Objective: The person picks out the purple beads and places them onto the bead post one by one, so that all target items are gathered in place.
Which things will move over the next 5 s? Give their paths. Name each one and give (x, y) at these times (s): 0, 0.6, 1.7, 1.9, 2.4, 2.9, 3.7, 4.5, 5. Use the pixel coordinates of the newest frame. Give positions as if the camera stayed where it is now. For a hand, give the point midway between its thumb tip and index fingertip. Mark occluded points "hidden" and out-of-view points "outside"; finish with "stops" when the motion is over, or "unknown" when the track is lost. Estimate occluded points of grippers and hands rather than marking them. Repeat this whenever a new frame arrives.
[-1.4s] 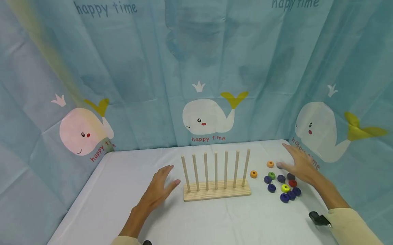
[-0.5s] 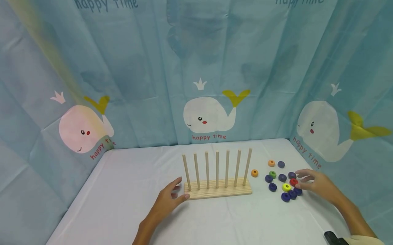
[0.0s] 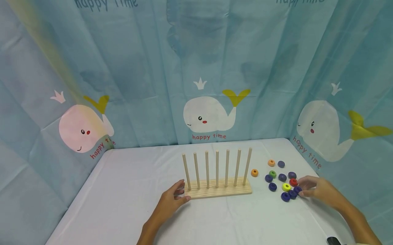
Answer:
purple bead: (298, 191) (298, 189) (281, 172) (276, 169) (268, 162) (257, 158) (235, 155) (211, 154) (199, 153)
right hand: (296, 190) (296, 191) (279, 173) (273, 170) (265, 163) (255, 160) (232, 157) (208, 156) (194, 155)

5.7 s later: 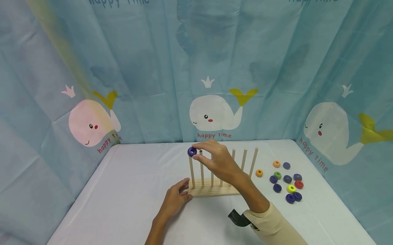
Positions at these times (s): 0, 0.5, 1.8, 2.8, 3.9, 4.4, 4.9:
purple bead: (192, 152) (191, 151) (194, 186) stops
right hand: (189, 153) (187, 152) (209, 152) (253, 161) (286, 182) (293, 189) (295, 196)

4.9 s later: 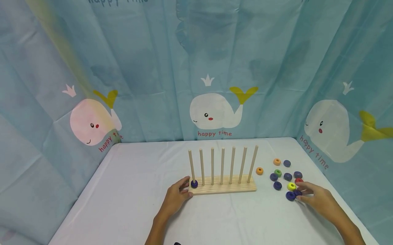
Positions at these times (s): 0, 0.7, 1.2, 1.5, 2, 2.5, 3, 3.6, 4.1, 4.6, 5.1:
purple bead: (298, 194) (298, 194) (300, 187) (297, 183) (291, 173) (281, 165) (267, 158) (250, 153) (232, 150) (216, 148) (205, 150)
right hand: (296, 194) (297, 198) (298, 190) (295, 184) (288, 176) (279, 167) (266, 160) (248, 155) (230, 152) (213, 151) (202, 152)

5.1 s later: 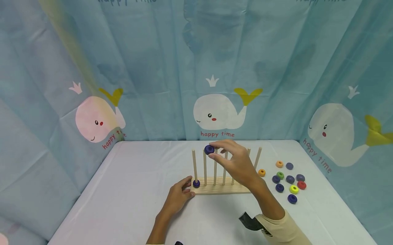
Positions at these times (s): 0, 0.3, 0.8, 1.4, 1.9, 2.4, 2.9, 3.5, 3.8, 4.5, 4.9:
purple bead: (209, 150) (204, 149) (198, 150) (195, 149) (194, 148) (196, 180) stops
right hand: (206, 152) (201, 151) (195, 152) (191, 151) (190, 150) (191, 150) (198, 150) (219, 150) (235, 153) (267, 166) (282, 177)

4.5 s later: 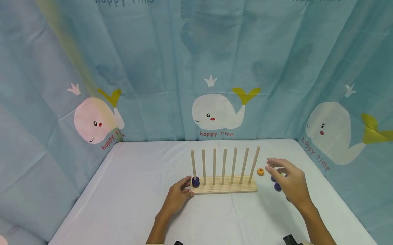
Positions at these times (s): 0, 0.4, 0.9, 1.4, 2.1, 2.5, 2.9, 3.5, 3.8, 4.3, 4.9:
purple bead: (291, 197) (291, 197) (291, 197) (291, 197) (291, 198) (291, 198) (291, 194) (288, 185) (286, 180) (281, 173) (272, 162)
right hand: (265, 165) (280, 175) (288, 185) (288, 192) (288, 200) (288, 201) (289, 196) (285, 186) (283, 181) (278, 174) (270, 164)

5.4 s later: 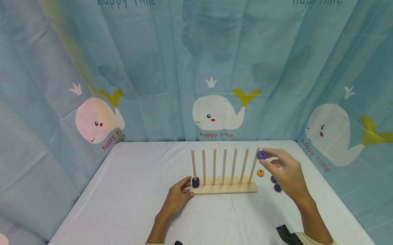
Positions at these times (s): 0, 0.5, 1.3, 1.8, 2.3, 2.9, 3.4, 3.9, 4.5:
purple bead: (262, 155) (248, 153) (226, 151) (214, 150) (202, 150) (197, 149) (193, 149) (192, 151) (195, 177)
right hand: (260, 157) (246, 155) (224, 154) (211, 153) (199, 153) (193, 151) (190, 151) (189, 151) (196, 150)

